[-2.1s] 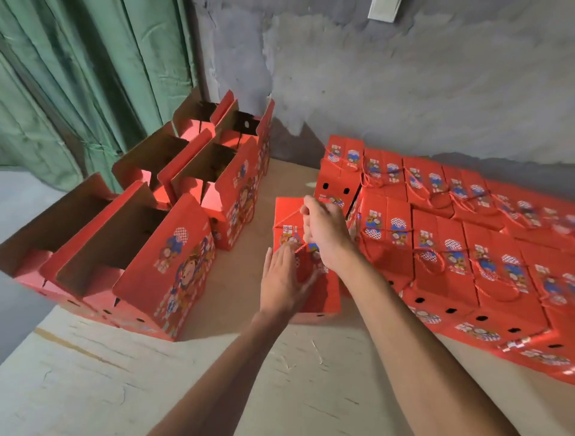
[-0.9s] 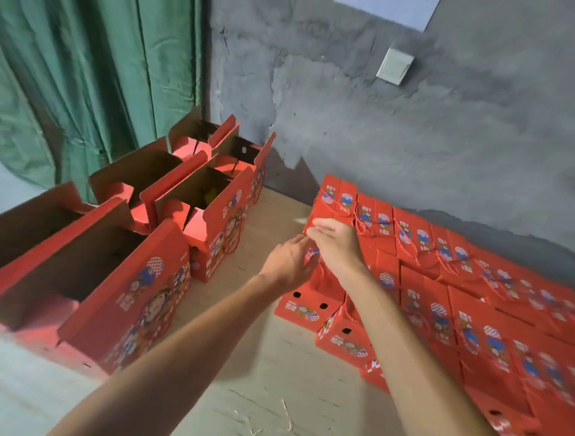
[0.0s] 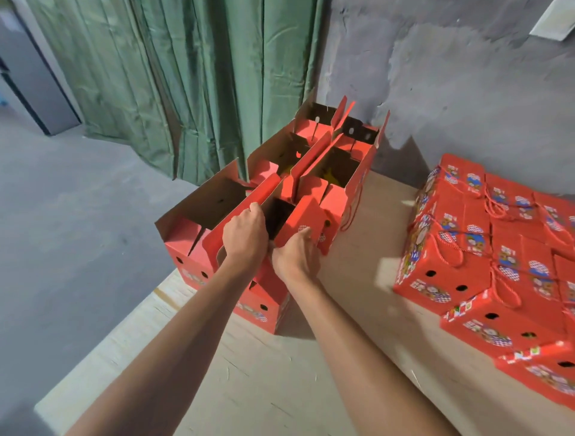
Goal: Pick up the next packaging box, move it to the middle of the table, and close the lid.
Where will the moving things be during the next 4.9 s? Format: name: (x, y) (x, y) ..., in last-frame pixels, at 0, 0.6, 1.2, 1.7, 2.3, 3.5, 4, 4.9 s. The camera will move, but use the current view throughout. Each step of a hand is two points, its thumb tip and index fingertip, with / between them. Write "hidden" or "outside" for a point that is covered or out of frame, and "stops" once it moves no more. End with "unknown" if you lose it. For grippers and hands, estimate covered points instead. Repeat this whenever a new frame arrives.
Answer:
red fruit gift box: (268, 270) (293, 276) (450, 370) outside outside outside outside outside
left hand: (254, 223)/(256, 220) (276, 233)/(281, 227) (512, 368)/(506, 356) outside outside outside outside outside
right hand: (271, 243)/(306, 231) (342, 273)/(352, 262) outside outside outside outside outside outside

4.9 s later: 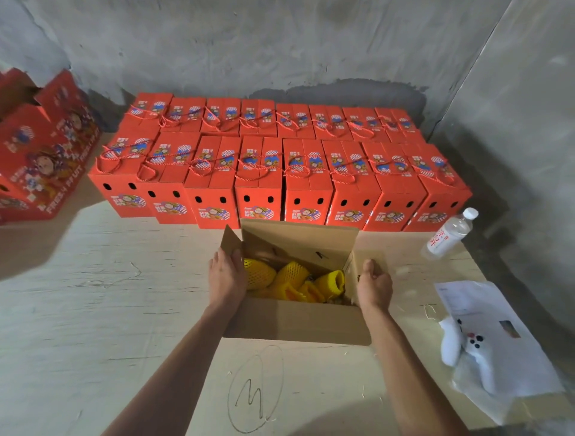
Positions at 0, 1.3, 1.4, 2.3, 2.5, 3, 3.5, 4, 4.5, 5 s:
left hand: (233, 253)/(231, 258) (248, 254)/(247, 250) (248, 252)/(243, 244) (286, 275)/(257, 247) (281, 274)/(256, 249) (277, 272)/(260, 247) (274, 272)/(260, 247) (274, 274)/(259, 246) (227, 274)/(207, 257) (262, 292)/(258, 271)
right hand: (371, 260)/(365, 272) (344, 261)/(369, 239) (344, 262)/(369, 238) (323, 280)/(349, 263) (328, 277)/(351, 272) (347, 268)/(369, 272) (352, 272)/(346, 266) (340, 292)/(337, 283) (339, 291)/(338, 283) (323, 292)/(337, 284)

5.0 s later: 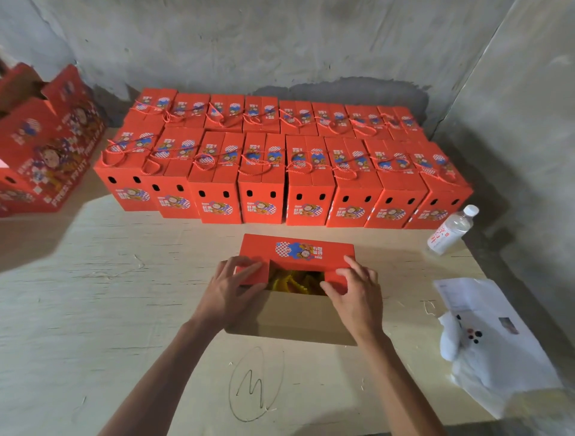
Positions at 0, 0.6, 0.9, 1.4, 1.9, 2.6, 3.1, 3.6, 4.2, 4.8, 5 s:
left hand: (264, 283)/(260, 263) (262, 281)/(261, 259) (258, 280)/(262, 263) (241, 278)/(256, 266) (258, 306)/(262, 280) (246, 313)/(264, 283) (252, 299)/(273, 282) (262, 297)/(276, 286) (262, 294)/(271, 283) (265, 291)/(265, 275) (262, 294)/(271, 277)
right hand: (324, 285)/(338, 277) (323, 275)/(339, 269) (325, 285)/(337, 275) (372, 300)/(343, 281) (344, 312)/(342, 281) (340, 301)/(342, 290) (339, 303)/(344, 289) (349, 289)/(344, 285) stops

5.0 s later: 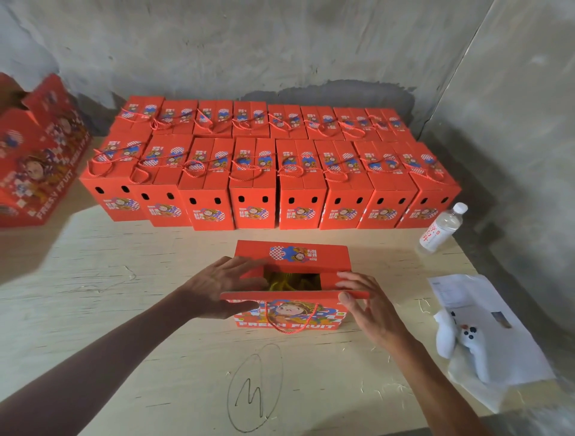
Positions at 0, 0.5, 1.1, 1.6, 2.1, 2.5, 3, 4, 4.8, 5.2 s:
red fruit gift box: (291, 288) (291, 286) (291, 286) (291, 284) (291, 284) (290, 282) (281, 290) (196, 300) outside outside
left hand: (258, 301)/(266, 284) (260, 293)/(268, 274) (261, 264)/(256, 258) (267, 265)/(259, 267) (273, 262)/(239, 241) (273, 260)/(234, 241) (259, 280)/(221, 273) (169, 242)/(173, 256) outside outside
right hand: (343, 291)/(337, 284) (344, 286)/(340, 274) (334, 272)/(336, 265) (330, 263)/(334, 268) (330, 263)/(349, 252) (330, 258)/(348, 252) (324, 270)/(326, 287) (197, 246)/(216, 262) (14, 194)/(15, 214) outside

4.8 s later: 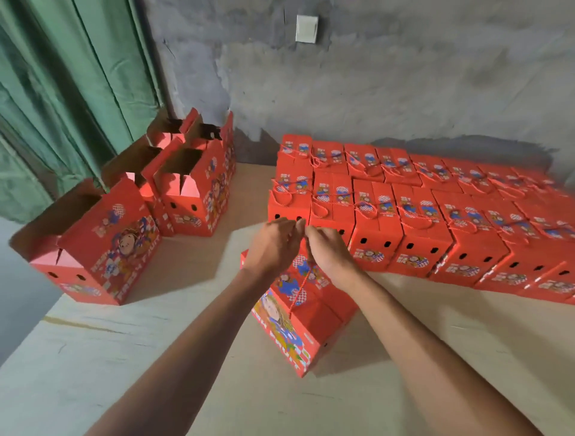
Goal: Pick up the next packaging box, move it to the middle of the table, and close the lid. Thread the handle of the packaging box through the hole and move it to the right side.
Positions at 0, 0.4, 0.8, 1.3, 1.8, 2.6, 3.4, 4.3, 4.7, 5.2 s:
red fruit gift box: (298, 306) (218, 257) (226, 223) (239, 179) (257, 151) (262, 158) (263, 153) stops
red fruit gift box: (191, 187) (191, 187) (191, 187) (191, 187) (191, 187) (191, 187) (196, 200) (217, 236) (263, 295) (402, 358)
left hand: (301, 220)/(290, 243) (224, 227)/(218, 201) (216, 212)/(211, 182) (241, 184)/(230, 165) (252, 156)/(251, 142) (256, 146)/(258, 144) (190, 158)/(181, 138) (178, 198)/(179, 196) (226, 245)/(227, 249) (405, 315)/(402, 319)
right hand: (306, 227)/(308, 245) (230, 193)/(227, 207) (222, 160)/(219, 167) (240, 129)/(238, 134) (256, 109)/(254, 114) (262, 151)/(264, 144) (195, 159)/(210, 162) (240, 209)/(239, 212) (293, 286)/(301, 305) (509, 399)/(519, 427)

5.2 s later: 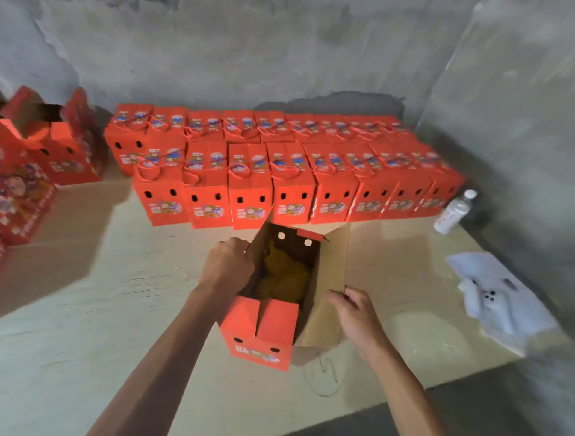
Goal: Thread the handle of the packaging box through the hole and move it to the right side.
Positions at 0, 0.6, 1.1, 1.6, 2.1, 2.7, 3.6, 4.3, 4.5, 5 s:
red fruit gift box: (277, 292) (356, 259) (350, 236) (354, 226) (352, 230) (345, 235) (343, 239) (346, 238) (347, 237) (341, 244)
left hand: (245, 250)/(248, 255) (344, 214)/(341, 218) (345, 200)/(354, 201) (368, 223)/(370, 216) (330, 231)/(306, 220) (306, 220)/(308, 219) (334, 225)/(318, 210) (324, 222)/(315, 203) (323, 223)/(316, 203) (328, 224)/(310, 208)
right hand: (324, 291)/(332, 309) (398, 271)/(397, 277) (372, 243)/(362, 263) (380, 211)/(373, 215) (393, 218)/(398, 211) (386, 217)/(384, 216) (373, 226)/(377, 214) (375, 202)/(389, 206) (383, 189)/(380, 198) (371, 222)/(366, 207)

